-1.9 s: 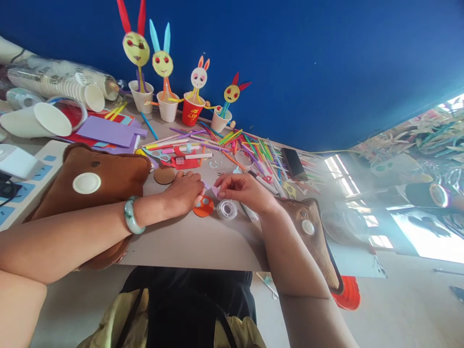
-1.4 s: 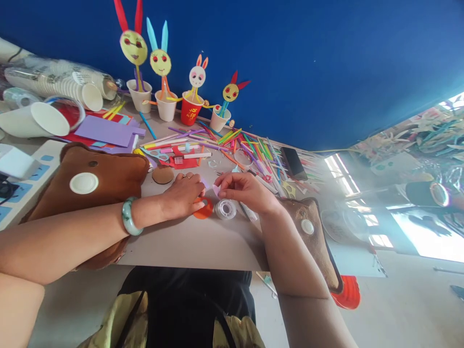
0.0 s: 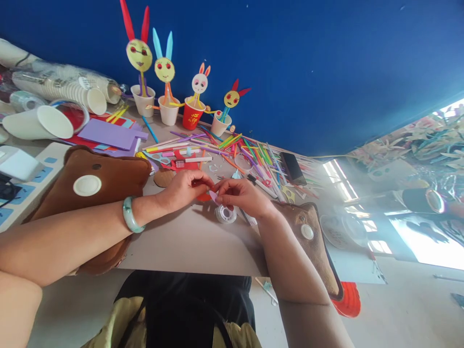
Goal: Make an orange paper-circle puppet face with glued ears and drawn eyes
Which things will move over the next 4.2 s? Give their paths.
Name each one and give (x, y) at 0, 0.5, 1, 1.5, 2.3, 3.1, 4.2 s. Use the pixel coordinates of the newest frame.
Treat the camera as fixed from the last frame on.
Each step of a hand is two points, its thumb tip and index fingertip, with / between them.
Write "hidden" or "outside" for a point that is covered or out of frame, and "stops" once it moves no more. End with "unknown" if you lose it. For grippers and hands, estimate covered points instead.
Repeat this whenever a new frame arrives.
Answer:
orange paper circle face: (205, 194) (209, 198) (215, 192) (217, 198) (214, 196) (214, 199) (206, 175)
small purple paper ear: (213, 195) (214, 189) (230, 170) (219, 172) (218, 177) (215, 180) (198, 159)
left hand: (208, 186)/(214, 187) (212, 184)/(215, 180) (219, 187)/(214, 188) (219, 191)/(214, 195) (217, 190)/(211, 190) (216, 192)/(212, 192) (207, 168)/(199, 175)
right hand: (215, 200)/(220, 199) (214, 200)/(218, 198) (228, 176)/(233, 178) (218, 177)/(224, 181) (217, 181)/(223, 184) (214, 183)/(221, 186) (228, 177)/(226, 176)

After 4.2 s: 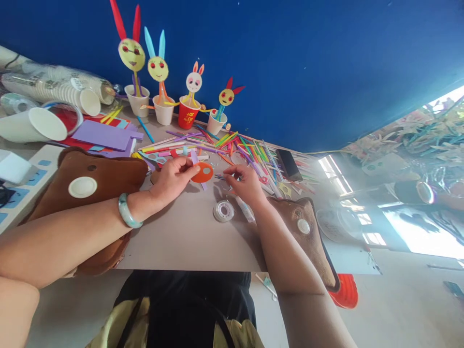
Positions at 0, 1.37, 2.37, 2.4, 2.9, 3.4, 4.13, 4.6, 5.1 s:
orange paper circle face: (202, 173) (204, 175) (205, 183) (205, 184) (206, 188) stops
small purple paper ear: (194, 158) (195, 159) (198, 167) (198, 167) (199, 171) stops
small purple paper ear: (202, 187) hidden (221, 175) stops
right hand: (224, 175)/(223, 174) (208, 178)/(211, 179) (222, 170)/(225, 171) (221, 170)/(225, 171) (217, 172)/(222, 174) (217, 173)/(221, 174) (212, 178)/(219, 175) stops

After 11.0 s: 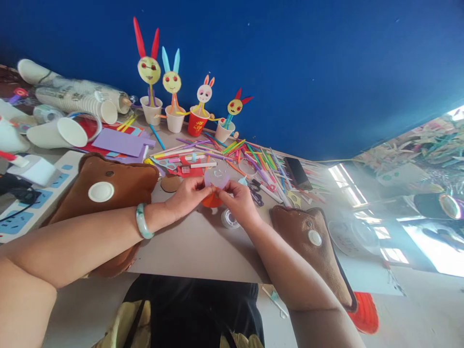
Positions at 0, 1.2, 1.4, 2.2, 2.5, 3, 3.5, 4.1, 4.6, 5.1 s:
orange paper circle face: (212, 199) (203, 212) (202, 212) (208, 210) stops
small purple paper ear: (207, 180) (196, 200) (195, 200) (201, 198) stops
small purple paper ear: (223, 182) (207, 198) (208, 198) (213, 198) stops
white marker pen: (271, 193) (271, 193) (271, 193) (271, 193) (271, 193) (271, 193) (268, 190) (241, 215) (242, 212) (241, 263)
black marker cap: (256, 183) (256, 183) (256, 183) (256, 183) (256, 183) (256, 183) (256, 183) (228, 204) (234, 199) (216, 247)
left hand: (219, 186)/(217, 190) (201, 250)/(212, 234) (204, 252)/(213, 229) (211, 255)/(215, 231) (212, 258)/(214, 229) (212, 257)/(216, 229) (213, 255)/(215, 228) (211, 252)/(211, 233) (208, 252)/(207, 235) (211, 244)/(207, 231)
right hand: (219, 192)/(219, 194) (208, 204)/(211, 207) (208, 205)/(214, 209) (218, 215)/(209, 205) (215, 214)/(206, 203) (282, 164)/(281, 169) (270, 194)/(269, 191) (231, 225)/(240, 215) (243, 219)/(243, 216) (239, 264)/(240, 262)

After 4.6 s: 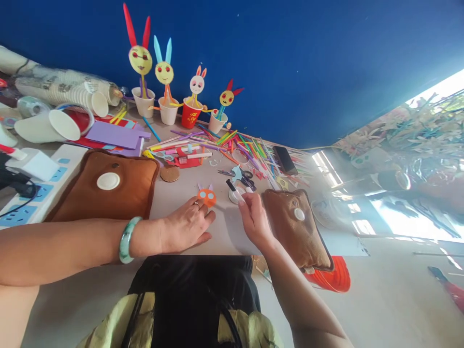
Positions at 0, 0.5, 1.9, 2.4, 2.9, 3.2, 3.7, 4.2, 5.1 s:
white marker pen: (239, 195) (240, 238) hidden (241, 212) (226, 201) (227, 200) (230, 199) (235, 202) (238, 203)
black marker cap: (231, 185) (217, 228) stops
left hand: (209, 233)/(207, 219) (212, 227)/(207, 216) stops
right hand: (240, 201)/(240, 200) (238, 239)/(239, 238) unknown

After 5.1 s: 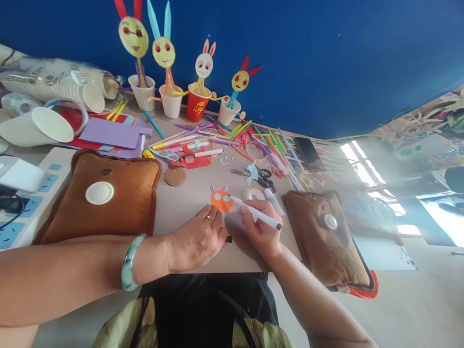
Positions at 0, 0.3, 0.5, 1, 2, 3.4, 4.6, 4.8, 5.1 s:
white marker pen: (257, 213) (262, 214) (259, 214) (253, 213) (248, 212) (247, 213) (266, 214) (257, 211) (251, 213)
right hand: (243, 206)/(243, 205) (247, 208)/(247, 207) (243, 208)/(242, 207) (237, 209)/(238, 209) (234, 209)/(235, 210) (233, 209)/(234, 210) (249, 205)/(249, 210) (244, 206)/(244, 209) (238, 211)/(239, 210)

